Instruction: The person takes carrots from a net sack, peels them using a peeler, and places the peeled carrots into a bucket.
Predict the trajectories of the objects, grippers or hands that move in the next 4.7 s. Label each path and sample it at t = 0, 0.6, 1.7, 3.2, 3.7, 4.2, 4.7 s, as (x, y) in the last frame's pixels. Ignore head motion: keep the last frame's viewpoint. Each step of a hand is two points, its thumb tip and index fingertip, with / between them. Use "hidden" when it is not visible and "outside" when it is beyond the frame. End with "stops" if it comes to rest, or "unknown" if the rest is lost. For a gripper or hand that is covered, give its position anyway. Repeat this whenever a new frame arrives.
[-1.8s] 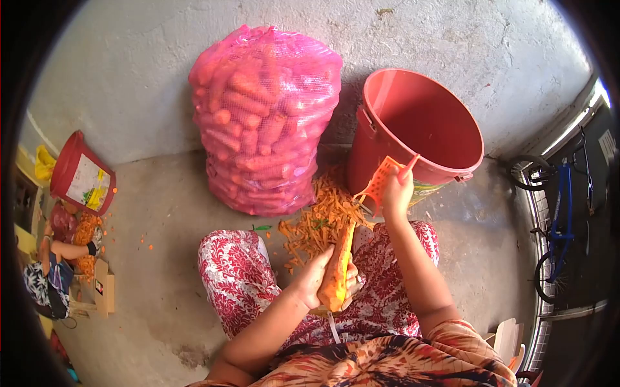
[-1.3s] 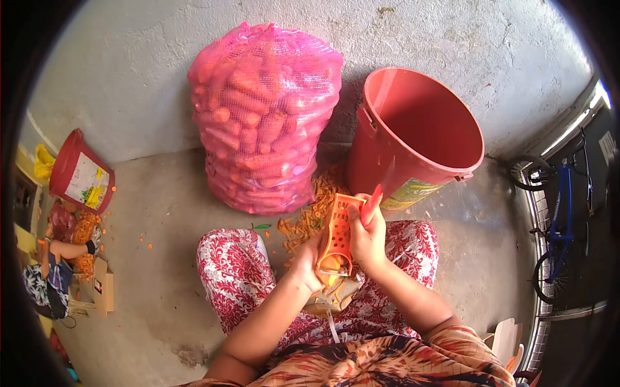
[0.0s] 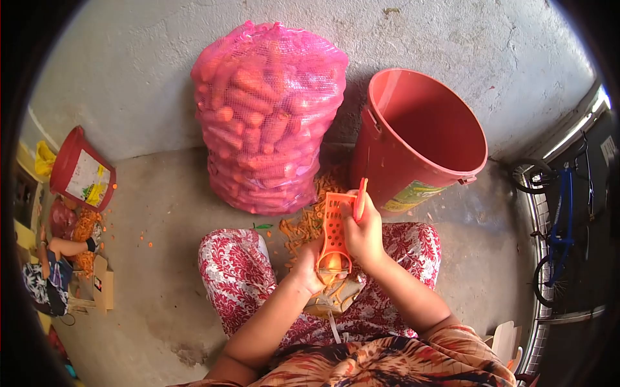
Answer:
orange plastic peeler: (335, 230) (339, 227) (336, 229) (347, 236) (348, 258) (350, 266) (340, 248)
red-handled knife: (362, 192) (375, 184) (370, 190) (342, 205) (332, 232) (338, 243) (337, 210)
carrot: (330, 263) (330, 264) (317, 237) (309, 238) (296, 231) (314, 243) (290, 230)
left hand: (324, 234)/(343, 241) (323, 236)/(341, 239) (313, 226)/(332, 227) (317, 249)/(303, 241) (298, 239)/(288, 232) (314, 243)/(311, 237) (267, 224)/(290, 220)
right hand: (345, 204)/(347, 201) (348, 199)/(350, 194) (346, 202)/(347, 198) (345, 221)/(344, 212) (342, 245)/(342, 238) (338, 251)/(339, 249) (329, 226)/(320, 231)

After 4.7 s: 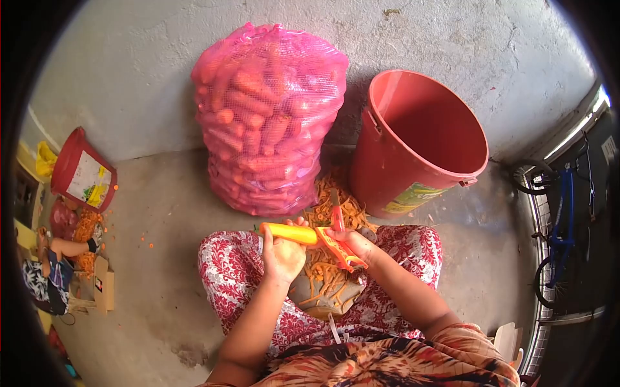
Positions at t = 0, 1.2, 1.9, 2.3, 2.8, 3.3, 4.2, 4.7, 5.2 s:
orange plastic peeler: (340, 251) (360, 213) (336, 225) (376, 190) (342, 220) (337, 223) (365, 196) (357, 258) (327, 260)
red-handled knife: (337, 213) (395, 194) (368, 203) (408, 172) (374, 185) (371, 189) (399, 170) (329, 228) (305, 240)
carrot: (290, 233) (318, 246) (325, 257) (325, 252) (329, 259) (323, 257) (326, 274) (325, 279) (465, 100)
left hand: (266, 227)/(290, 224) (328, 261)/(326, 253) (330, 266)/(322, 253) (327, 263)/(320, 251) (333, 273)/(330, 265) (330, 271)/(327, 260) (334, 290)/(330, 285) (316, 290)/(312, 278) (411, 63)/(412, 47)
right hand: (329, 229)/(320, 234) (375, 195)/(372, 193) (350, 207)/(354, 203) (389, 179)/(390, 178) (354, 199)/(354, 195) (350, 200)/(352, 198) (378, 177)/(375, 177) (345, 239)/(349, 232) (320, 250)/(322, 241)

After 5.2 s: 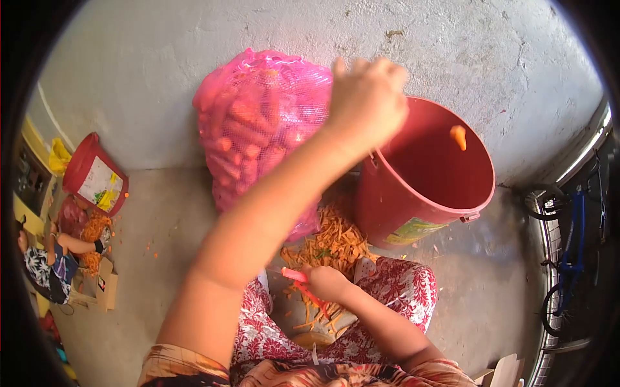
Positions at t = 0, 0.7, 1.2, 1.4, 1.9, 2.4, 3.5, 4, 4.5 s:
orange plastic peeler: (311, 294) (317, 300) (317, 297) (318, 296) (314, 291) (322, 284) (324, 309) (315, 310) (319, 309)
red-handled knife: (291, 274) (288, 280) (286, 277) (289, 274) (292, 272) (308, 256) (314, 287) (306, 288) (314, 280)
carrot: hidden (270, 80) (270, 80) (270, 80) (220, 53) (188, 200) (274, 268) (270, 264) (260, 251)
left hand: (397, 96)/(398, 77) (281, 84)/(276, 84) (300, 109)/(297, 104) (295, 86)/(300, 92) (214, 30)/(211, 27) (166, 170)/(176, 160) (261, 231)/(271, 234) (258, 225)/(278, 241) (227, 228)/(256, 233)
right hand: (304, 284)/(309, 276) (300, 285)/(309, 277) (303, 283)/(308, 276) (309, 281)/(311, 274) (307, 281)/(310, 272) (319, 271)/(319, 263) (323, 300)/(323, 290) (314, 302)/(316, 293) (316, 298)/(319, 289)

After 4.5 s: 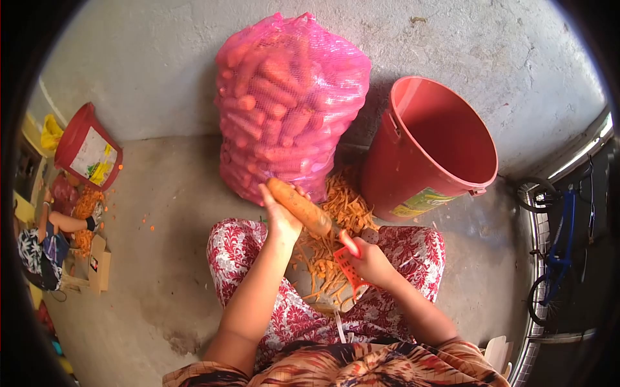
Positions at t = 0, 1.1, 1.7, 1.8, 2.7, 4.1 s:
orange plastic peeler: (350, 268) (360, 248) (360, 250) (363, 249) (351, 250) (352, 239)
red-handled knife: (345, 238) (358, 216) (353, 220) (354, 218) (337, 220) (344, 210)
carrot: (299, 206) (332, 213) (331, 217) (331, 217) (319, 215) (317, 197)
left hand: (259, 184)/(290, 189) (321, 205)/(333, 218) (318, 207)/(336, 220) (319, 209)/(335, 222) (307, 208)/(321, 221) (322, 220)/(313, 204)
right hand: (347, 256)/(349, 248) (364, 231)/(368, 228) (359, 232)/(367, 229) (360, 231)/(369, 228) (346, 235)/(357, 229) (355, 226)/(356, 220)

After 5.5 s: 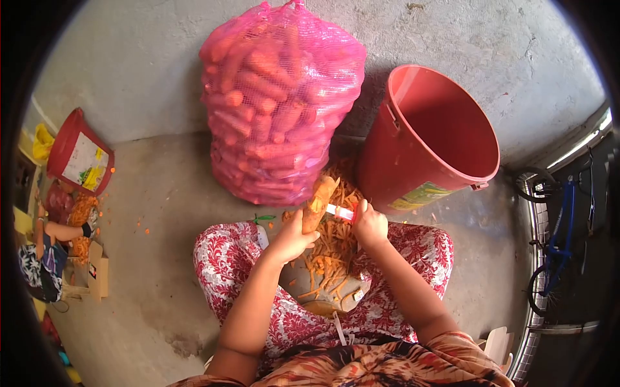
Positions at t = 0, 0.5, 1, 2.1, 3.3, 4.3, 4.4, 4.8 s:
orange plastic peeler: hidden (362, 228) (341, 248) (366, 231) (367, 221) (351, 240) (351, 240) (360, 211)
red-handled knife: (339, 211) (362, 192) (329, 222) (366, 192) (371, 181) (334, 209) (336, 208) (381, 179)
carrot: (315, 209) (309, 207) (308, 200) (313, 210) (309, 194) (310, 201) (310, 202) (310, 207)
left hand: (316, 232)/(309, 207) (313, 232)/(305, 213) (311, 226)/(304, 204) (316, 232)/(312, 218) (294, 194)/(296, 181) (312, 215)/(303, 188) (310, 215)/(302, 188) (297, 194)/(318, 197)
right hand: (357, 211)/(364, 207) (368, 206)/(370, 204) (341, 235)/(339, 228) (372, 209)/(377, 207) (360, 196)/(353, 200) (346, 221)/(350, 215) (347, 219)/(351, 214) (367, 189)/(366, 190)

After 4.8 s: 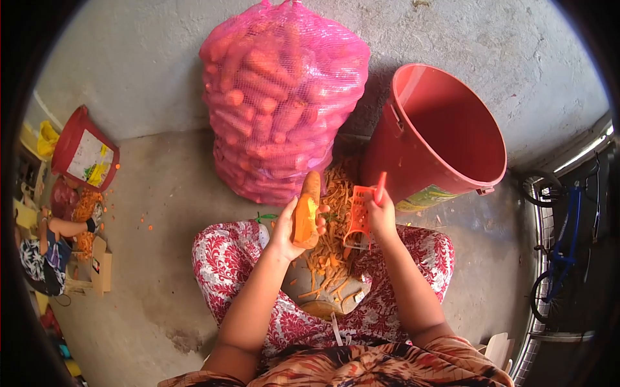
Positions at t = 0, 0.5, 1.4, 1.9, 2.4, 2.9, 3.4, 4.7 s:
orange plastic peeler: (359, 215) (364, 191) (381, 168) (383, 163) (345, 199) (381, 169) (389, 163) (379, 168)
red-handled knife: (382, 182) (407, 167) (417, 147) (419, 141) (389, 166) (423, 148) (425, 143) (420, 149)
carrot: (307, 210) (324, 224) (327, 224) (335, 233) (325, 228) (324, 224) (333, 227) (329, 223)
left hand: (294, 197)/(316, 200) (311, 211)/(333, 222) (316, 217)/(340, 226) (320, 221)/(340, 239) (315, 211)/(339, 224) (310, 213)/(333, 229) (318, 220)/(338, 234) (316, 216)/(334, 225)
right hand: (367, 192)/(366, 193) (385, 168)/(382, 168) (399, 152)/(400, 152) (401, 145)/(406, 145) (363, 174)/(365, 171) (402, 152)/(400, 153) (408, 147)/(408, 150) (399, 152)/(399, 153)

